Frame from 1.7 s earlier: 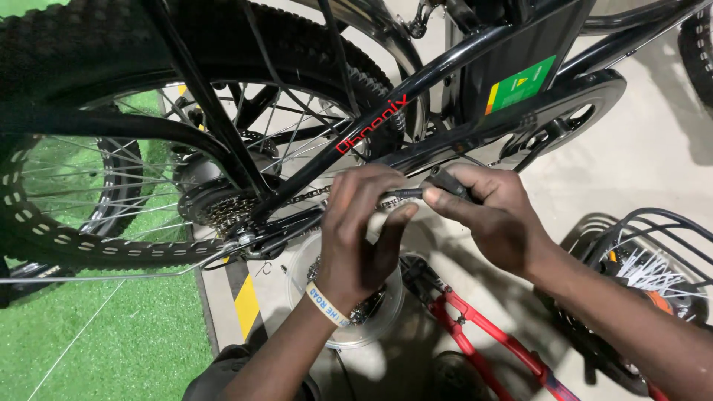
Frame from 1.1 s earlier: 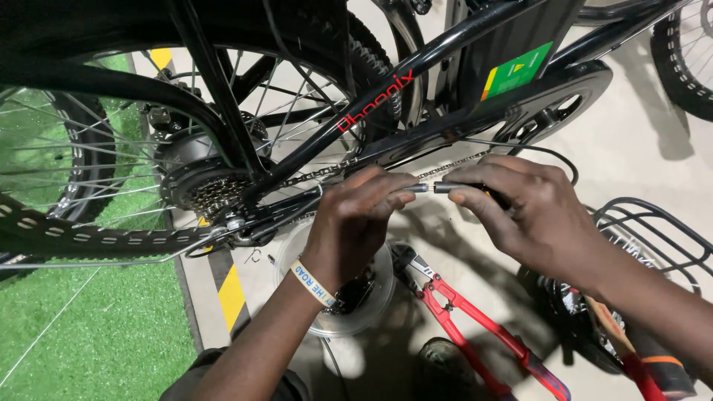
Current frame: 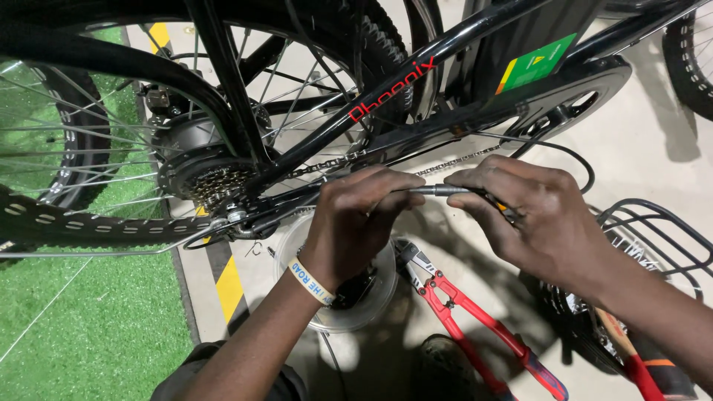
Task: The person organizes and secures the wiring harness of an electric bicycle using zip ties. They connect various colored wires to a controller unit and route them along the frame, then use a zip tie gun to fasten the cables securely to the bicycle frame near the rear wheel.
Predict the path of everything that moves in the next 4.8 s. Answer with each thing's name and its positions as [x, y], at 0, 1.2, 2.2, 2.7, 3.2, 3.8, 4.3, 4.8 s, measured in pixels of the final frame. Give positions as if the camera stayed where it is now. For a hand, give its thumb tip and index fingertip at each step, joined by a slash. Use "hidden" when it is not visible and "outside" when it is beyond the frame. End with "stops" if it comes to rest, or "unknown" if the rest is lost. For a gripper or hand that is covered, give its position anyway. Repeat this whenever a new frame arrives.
black cable with connector: [437, 189] [427, 186] [421, 183] [417, 186] [414, 191] [414, 198] [416, 198] [420, 201]
left hand: [413, 198]/[419, 184] [401, 189]/[406, 198] [394, 183]/[398, 203] [393, 181]/[396, 206] [389, 185]/[400, 210] [395, 189]/[405, 212] [393, 190]/[391, 212] [397, 197]/[413, 193]
right hand: [460, 204]/[455, 186] [449, 196]/[449, 178] [447, 187]/[453, 189] [464, 203]/[436, 177] [458, 200]/[438, 184] [466, 205]/[431, 186] [453, 210]/[433, 194] [449, 213]/[434, 196]

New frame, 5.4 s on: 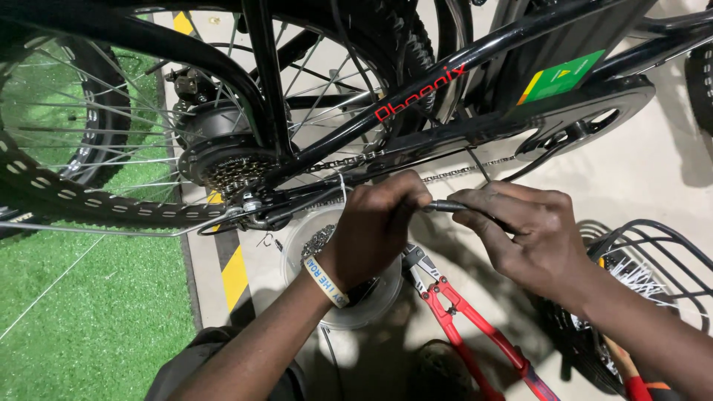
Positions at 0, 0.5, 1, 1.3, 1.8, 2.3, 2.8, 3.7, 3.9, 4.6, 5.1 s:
black cable with connector: [443, 206] [439, 211] [439, 214] [439, 204] [427, 206] [435, 205] [440, 213] [425, 225] [424, 227] [438, 242] [399, 258]
left hand: [421, 201]/[420, 209] [419, 206]/[421, 211] [415, 211]/[425, 213] [422, 201]/[420, 211] [396, 231]/[416, 212] [392, 227]/[413, 219] [409, 223]/[430, 210] [406, 231]/[407, 236] [409, 238]/[408, 238] [405, 255]/[414, 242] [396, 231]/[380, 220]
right hand: [470, 218]/[454, 203] [468, 225]/[450, 209] [463, 228]/[449, 215] [455, 216]/[453, 203] [463, 218]/[449, 207] [456, 214]/[444, 203] [453, 209]/[442, 208] [445, 235]/[443, 228] [433, 241]/[435, 229] [448, 203]/[451, 242] [426, 234]/[439, 218]

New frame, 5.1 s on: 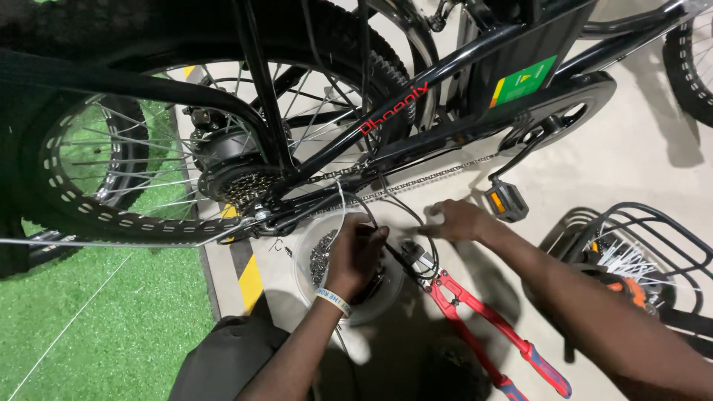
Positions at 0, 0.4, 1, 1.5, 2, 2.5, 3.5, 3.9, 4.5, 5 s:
black cable with connector: [399, 258] [400, 263] [390, 259] [407, 253] [439, 211] [411, 192] [420, 207] stops
yellow and black hand tool: hidden hidden [493, 196] [443, 177] [462, 164] [440, 165] [573, 249] [526, 242] stops
black wire basket of tools: [635, 281] [635, 281] [635, 281] [635, 281] [635, 281] [635, 281] [635, 281] [654, 298] [599, 300] [601, 298]
left hand: [388, 232]/[373, 223] [388, 240]/[387, 237] [365, 241]/[364, 246] [388, 246]/[383, 264] [400, 205]/[414, 205] [388, 201]/[391, 200] [437, 190]/[457, 203] [469, 224]/[467, 227] [530, 292]/[516, 289] [544, 250]/[532, 244]
right hand: [420, 232]/[432, 216] [414, 234]/[414, 228] [499, 203]/[493, 210] [445, 179]/[444, 181] [467, 160]/[474, 145] [445, 168]/[440, 179] [557, 258]/[577, 261] [556, 298]/[564, 294] [544, 305]/[532, 294] [577, 271]/[580, 272]

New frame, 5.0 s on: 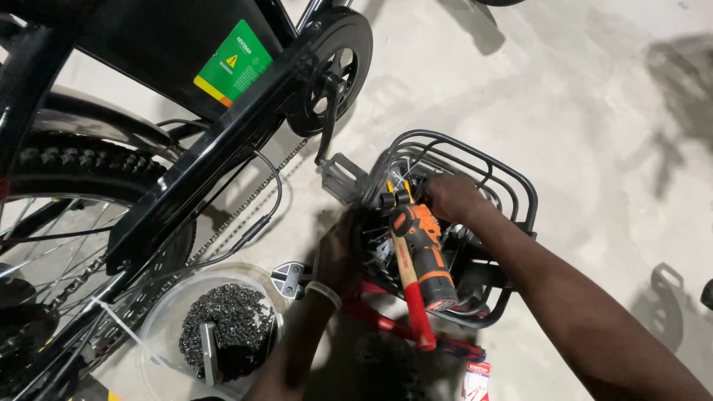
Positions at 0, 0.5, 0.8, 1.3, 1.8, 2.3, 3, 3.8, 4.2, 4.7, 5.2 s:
black cable with connector: [254, 229] [254, 229] [254, 229] [254, 229] [254, 229] [254, 229] [251, 238] [230, 220] [248, 218] [229, 216] [220, 214]
white zip tie: hidden hidden hidden [309, 278] [202, 305] [197, 286] [219, 277] [201, 233] [215, 196] [209, 201] [228, 300]
left hand: [361, 220]/[360, 214] [381, 287]/[372, 273] [350, 249]/[347, 251] [276, 304]/[289, 270] [190, 353]/[203, 334] [200, 352]/[193, 314] [158, 302]/[165, 294] [151, 263]/[149, 252] [162, 265]/[156, 256] [175, 267]/[158, 257] [171, 245]/[149, 245]
right hand: [432, 200]/[437, 198] [447, 209]/[443, 206] [476, 195]/[469, 186] [361, 282]/[367, 281] [245, 309]/[246, 292] [207, 282]/[197, 271] [216, 294]/[210, 294] [191, 219]/[195, 225] [200, 186]/[200, 184] [209, 184]/[206, 183] [199, 272]/[199, 271]

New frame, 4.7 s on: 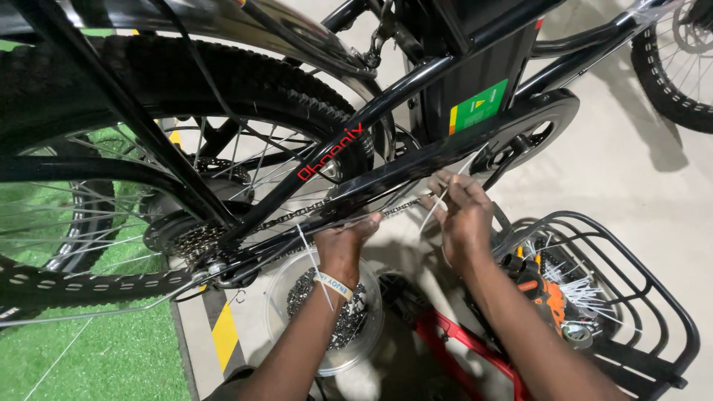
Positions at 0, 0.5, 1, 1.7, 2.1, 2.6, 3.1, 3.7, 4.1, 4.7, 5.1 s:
black cable with connector: [399, 205] [387, 200] [379, 200] [375, 201] [373, 202] [379, 198] [378, 199] [378, 201] [376, 202] stops
white zip tie: [446, 192] [407, 271] [394, 244] [384, 202] [385, 201] [391, 200] [398, 209] [402, 210] [389, 214] [380, 211] [386, 203]
left hand: [378, 223]/[362, 210] [383, 207]/[357, 197] [379, 203]/[376, 211] [374, 216]/[371, 210] [374, 214]/[371, 209] [384, 203]/[373, 206] [383, 197]/[382, 212] [386, 204]/[383, 206] [380, 207]/[377, 207] [373, 208]/[363, 202] [373, 208]/[373, 208]
right hand: [456, 180]/[452, 178] [399, 238]/[394, 236] [378, 215]/[375, 210] [381, 204]/[375, 198] [384, 202]/[367, 187] [387, 192]/[382, 188] [396, 212]/[395, 207] [398, 210]/[401, 210] [402, 220]/[393, 211] [403, 233]/[395, 225] [378, 209]/[365, 204]

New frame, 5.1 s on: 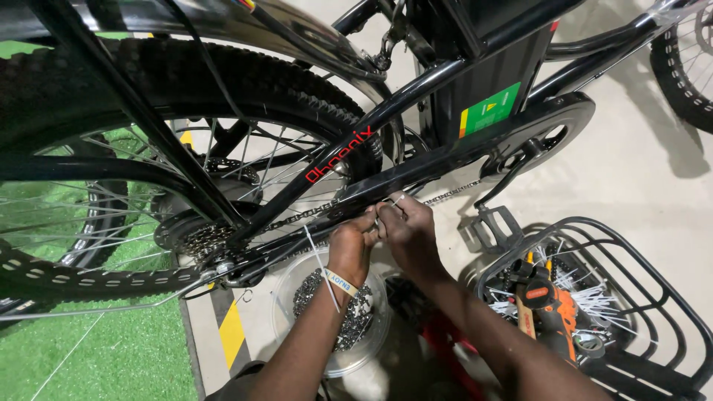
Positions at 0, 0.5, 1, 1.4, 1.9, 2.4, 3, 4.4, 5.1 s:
left hand: [378, 209]/[379, 209] [376, 210]/[375, 210] [383, 209]/[387, 227] [385, 207]/[388, 211] [391, 205]/[392, 201] [397, 213]/[398, 208] [396, 213]/[395, 209] [397, 220]/[397, 212] [385, 199]/[390, 209]
right hand: [384, 210]/[370, 204] [391, 199]/[383, 195] [411, 215]/[406, 209] [406, 219]/[400, 216] [406, 225]/[400, 218] [427, 222]/[415, 212] [412, 235]/[409, 219] [401, 232]/[395, 231] [416, 228]/[422, 246]

